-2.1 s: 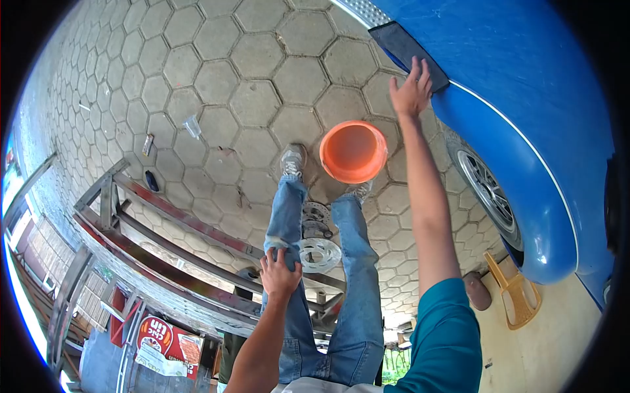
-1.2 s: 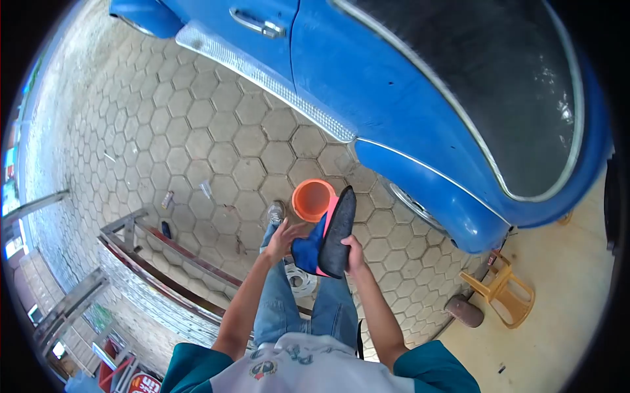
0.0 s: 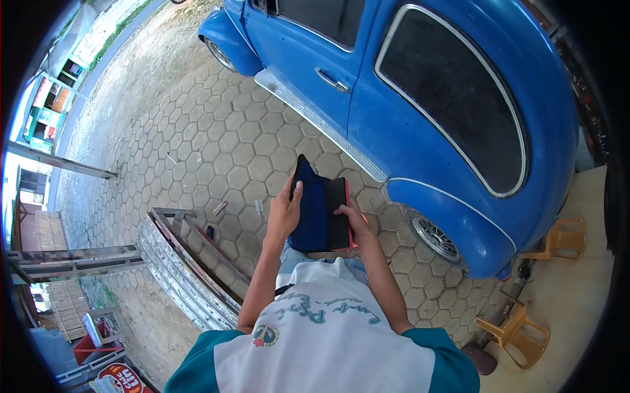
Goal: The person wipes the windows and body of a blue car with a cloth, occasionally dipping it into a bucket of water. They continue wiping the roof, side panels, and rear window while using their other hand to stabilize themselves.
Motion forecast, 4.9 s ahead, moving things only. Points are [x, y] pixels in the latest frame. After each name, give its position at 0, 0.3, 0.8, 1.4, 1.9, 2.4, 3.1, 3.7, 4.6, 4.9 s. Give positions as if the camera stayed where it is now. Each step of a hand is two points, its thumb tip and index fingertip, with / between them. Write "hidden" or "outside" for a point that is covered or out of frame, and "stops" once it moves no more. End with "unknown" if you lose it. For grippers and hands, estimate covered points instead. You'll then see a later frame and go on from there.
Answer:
dark gray cloth with blue and pink sides: [319, 210] [267, 199] [228, 189] [222, 169] [253, 116] [274, 90] [252, 80] [267, 77] [300, 79] [305, 67]
left hand: [300, 182]/[291, 173] [239, 175]/[241, 170] [204, 161]/[216, 156] [203, 140]/[212, 132] [241, 91]/[245, 88] [274, 76]/[277, 73] [257, 68]/[263, 68] [276, 78]/[287, 77] [286, 80]/[311, 74] [294, 83]/[321, 76]
right hand: [336, 209]/[330, 208] [295, 190]/[290, 198] [245, 184]/[254, 182] [234, 158]/[242, 160] [258, 117]/[274, 104] [281, 87]/[285, 81] [255, 83]/[268, 76] [287, 90]/[286, 89] [324, 96]/[341, 101] [292, 78]/[325, 74]

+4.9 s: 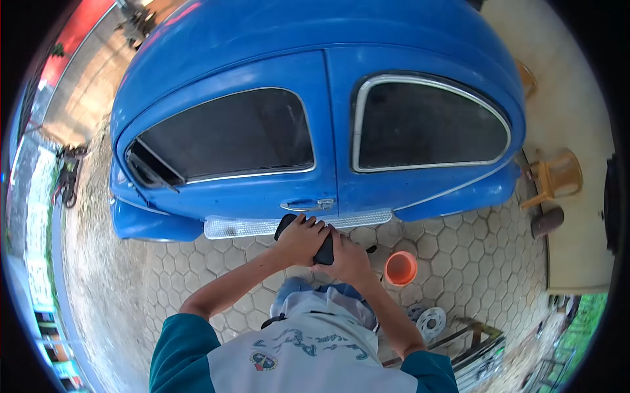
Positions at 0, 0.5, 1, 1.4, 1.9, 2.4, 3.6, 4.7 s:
dark gray cloth with blue and pink sides: [306, 240] [299, 191] [282, 120] [287, 111] [288, 131] [254, 125] [268, 167] [227, 151]
left hand: [311, 261]/[326, 231] [210, 226]/[204, 214] [226, 183]/[230, 170] [225, 184]/[233, 173] [226, 185]/[234, 174] [226, 185]/[233, 174] [222, 182]/[229, 172] [223, 183]/[227, 173]
right hand: [312, 264]/[330, 228] [289, 193]/[310, 177] [272, 131]/[296, 117] [276, 118]/[301, 113] [274, 136]/[302, 133] [248, 134]/[262, 120] [270, 171]/[249, 163] [220, 149]/[205, 142]

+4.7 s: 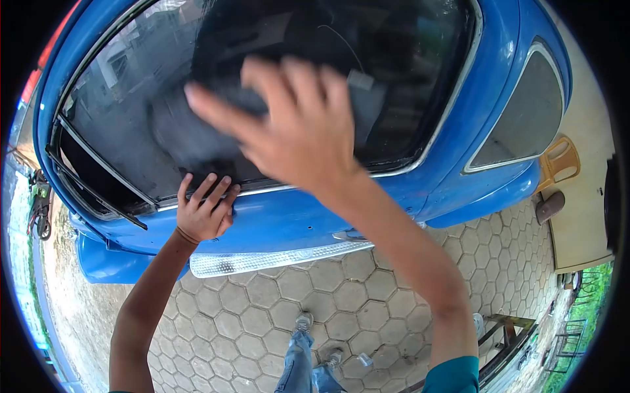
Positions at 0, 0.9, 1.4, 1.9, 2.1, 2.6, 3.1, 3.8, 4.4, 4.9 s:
dark gray cloth with blue and pink sides: [266, 123] [388, 200] [439, 204] [499, 128] [508, 31] [520, 27] hidden hidden hidden hidden
left hand: [227, 206]/[234, 187] [230, 210]/[237, 187] [231, 209]/[238, 187] [235, 216]/[240, 193] stops
right hand: [243, 119]/[204, 94] [370, 208]/[417, 193] [438, 188]/[463, 199] [474, 117]/[519, 136] [476, 36]/[542, 43] [494, 25]/[544, 33] unknown

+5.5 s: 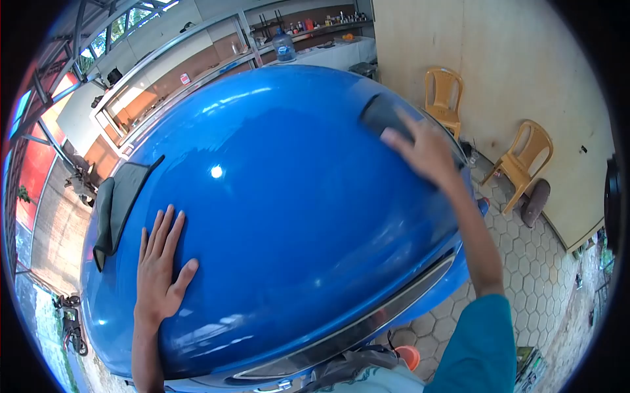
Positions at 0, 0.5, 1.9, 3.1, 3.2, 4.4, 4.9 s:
dark gray cloth with blue and pink sides: [406, 129] [323, 104] [144, 292] [90, 292] [93, 318] [124, 290] [203, 107]
gray cloth with yellow underside: [118, 206] [118, 206] [118, 206] [77, 286] [73, 299] [93, 227] [103, 184]
left hand: [199, 260]/[178, 213] [195, 257]/[173, 212] [120, 331]/[107, 309] [112, 355]/[98, 340] [112, 355]/[98, 340] [103, 260]/[105, 240] [102, 180]/[108, 175]
right hand: [385, 137]/[398, 110] [309, 118]/[310, 86] [157, 308]/[123, 279] [94, 304]/[82, 281] [102, 329]/[84, 310] [138, 310]/[111, 278] [192, 118]/[205, 94]

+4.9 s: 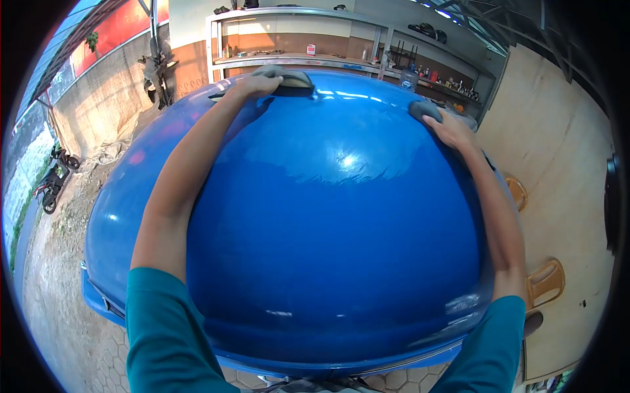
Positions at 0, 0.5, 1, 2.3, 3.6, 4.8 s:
dark gray cloth with blue and pink sides: [433, 116] [339, 180] [349, 177] [275, 199] [145, 225] [231, 137]
left hand: [286, 76]/[285, 78] [315, 202]/[311, 144] [340, 211]/[318, 149] [268, 241]/[244, 175] [151, 252]/[134, 200] [220, 162]/[214, 124]
right hand: [425, 117]/[434, 106] [305, 203]/[309, 156] [354, 211]/[359, 156] [284, 234]/[288, 173] [156, 250]/[143, 203] [233, 161]/[256, 119]

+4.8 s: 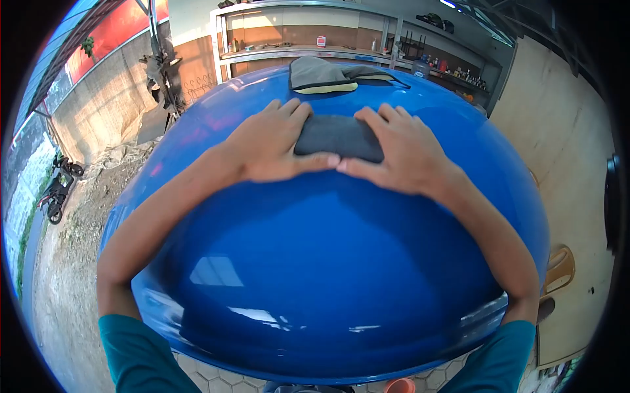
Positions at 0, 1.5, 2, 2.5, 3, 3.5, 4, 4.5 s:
dark gray cloth with blue and pink sides: [338, 139] [210, 119] [133, 255] [177, 132] [151, 154] [120, 297] [146, 316] [179, 332]
left hand: [333, 169]/[302, 121] [190, 105]/[203, 103] [136, 277]/[123, 236] [170, 135]/[175, 124] [142, 160]/[149, 151] [127, 314]/[113, 293] [158, 335]/[132, 290] [181, 357]/[156, 308]
right hand: [346, 168]/[364, 120] [198, 134]/[227, 101] [137, 278]/[136, 231] [171, 142]/[189, 116] [144, 167]/[161, 135] [122, 311]/[109, 283] [160, 338]/[140, 298] [205, 351]/[186, 319]

